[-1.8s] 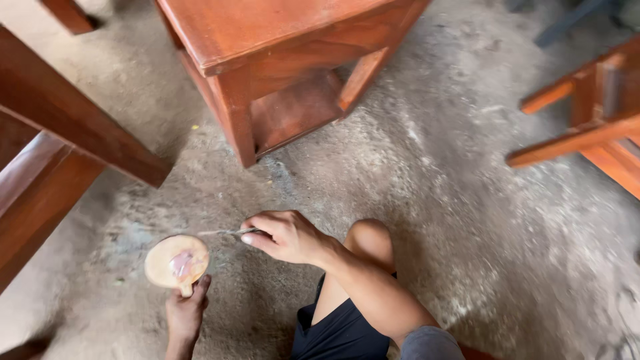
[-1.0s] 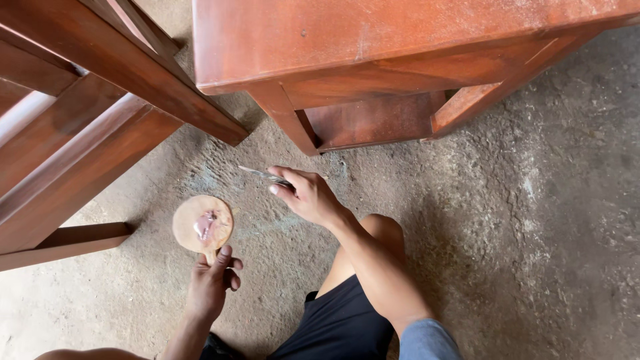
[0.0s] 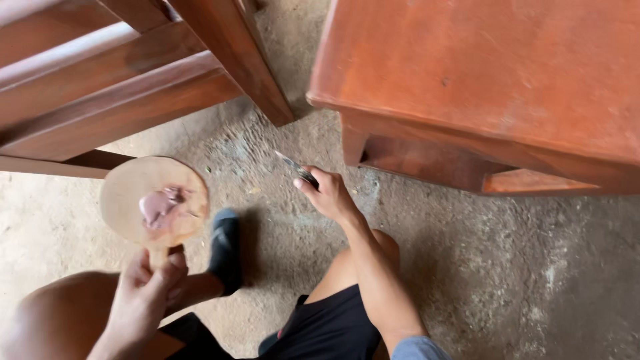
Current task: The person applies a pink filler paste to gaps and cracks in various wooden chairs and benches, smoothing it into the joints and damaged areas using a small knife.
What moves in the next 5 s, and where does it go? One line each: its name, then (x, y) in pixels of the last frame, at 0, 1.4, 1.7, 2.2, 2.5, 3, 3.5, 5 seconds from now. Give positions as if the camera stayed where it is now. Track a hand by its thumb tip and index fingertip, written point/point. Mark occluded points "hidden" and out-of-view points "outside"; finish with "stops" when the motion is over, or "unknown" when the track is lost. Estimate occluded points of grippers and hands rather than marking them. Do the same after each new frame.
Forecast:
round wooden paddle with pink filler: (155, 202) hidden hidden outside outside (395, 22) outside hidden
small knife: (297, 168) hidden hidden outside outside outside outside hidden
wooden armchair with patched top rail: (130, 75) (130, 75) (130, 75) (130, 75) (130, 75) (130, 75) (130, 75) outside

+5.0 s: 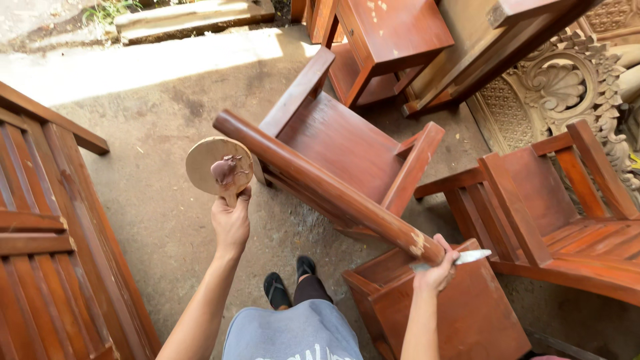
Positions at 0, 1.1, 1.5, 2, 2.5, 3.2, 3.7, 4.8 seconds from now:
round wooden paddle with pink filler: (220, 167) (231, 14) outside (156, 14) (146, 100) (262, 228) (231, 247) (142, 161)
small knife: (458, 259) (415, 254) (326, 261) (272, 272) (333, 273) (352, 243) (354, 229) (353, 194)
wooden armchair with patched top rail: (335, 165) (316, 144) (287, 146) (267, 154) (263, 158) (273, 148) (277, 167) (279, 150)
left hand: (247, 187)/(245, 184) (254, 46)/(256, 33) (223, 6)/(226, 6) (179, 47)/(183, 37) (178, 127)/(184, 123) (270, 249)/(265, 227) (260, 238)/(246, 227) (190, 143)/(187, 138)
right hand: (461, 253)/(442, 238) (409, 247)/(396, 235) (326, 252)/(319, 236) (270, 262)/(265, 246) (322, 269)/(307, 266) (346, 243)/(333, 245) (354, 213)/(345, 214) (356, 181)/(346, 181)

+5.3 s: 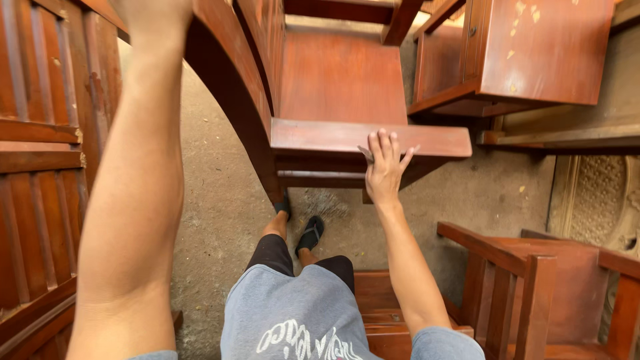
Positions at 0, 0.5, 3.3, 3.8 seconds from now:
round wooden paddle with pink filler: (94, 91) outside hidden hidden
small knife: (366, 154) (379, 108) (405, 174) (411, 142)
wooden armchair with patched top rail: (320, 100) (312, 47) hidden hidden
right hand: (374, 153)/(372, 135) (378, 105)/(379, 86) (403, 184)/(409, 174) (409, 158)/(417, 142)

